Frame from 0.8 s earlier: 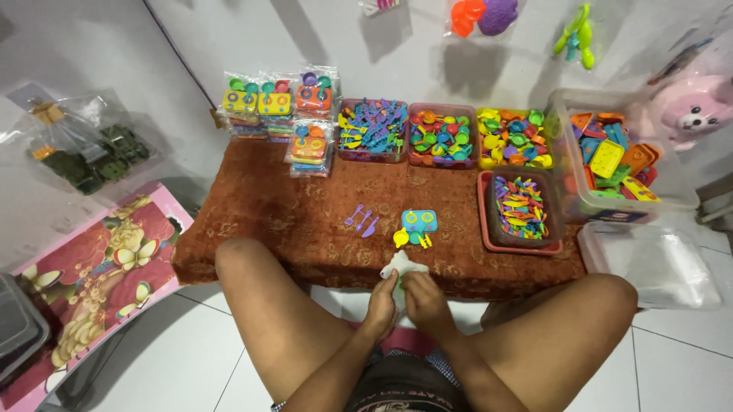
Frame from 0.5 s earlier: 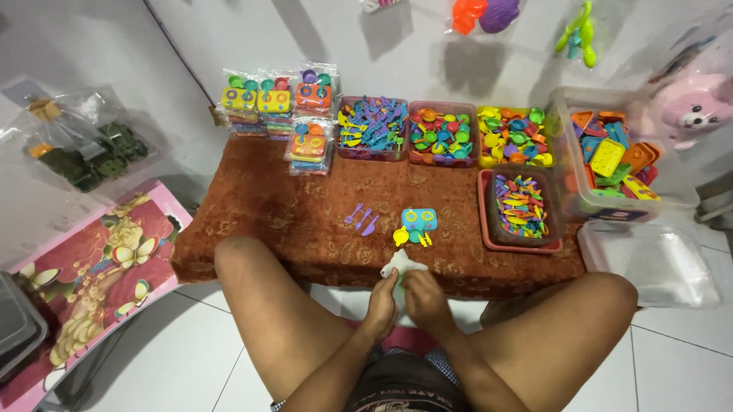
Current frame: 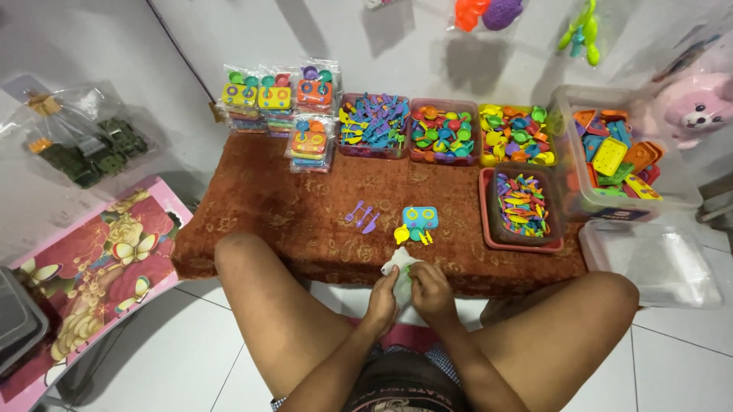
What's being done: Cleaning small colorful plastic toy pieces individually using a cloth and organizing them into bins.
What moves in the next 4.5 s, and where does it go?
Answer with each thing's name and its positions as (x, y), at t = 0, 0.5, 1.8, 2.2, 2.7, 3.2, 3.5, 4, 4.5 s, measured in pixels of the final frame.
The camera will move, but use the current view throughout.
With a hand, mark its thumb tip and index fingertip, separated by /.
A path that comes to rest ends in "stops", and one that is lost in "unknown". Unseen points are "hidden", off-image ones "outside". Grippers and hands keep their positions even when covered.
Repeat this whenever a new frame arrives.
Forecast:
left hand: (392, 265)/(399, 277) (391, 270)/(401, 278) (400, 267)/(402, 278) (406, 269)/(405, 276) stops
right hand: (414, 279)/(405, 281) (411, 282)/(405, 282) (406, 285)/(404, 284) (403, 277)/(423, 258) (407, 283)/(424, 289) (412, 282)/(414, 276) (412, 281)/(414, 272) (416, 282)/(407, 274) (423, 277)/(420, 268)

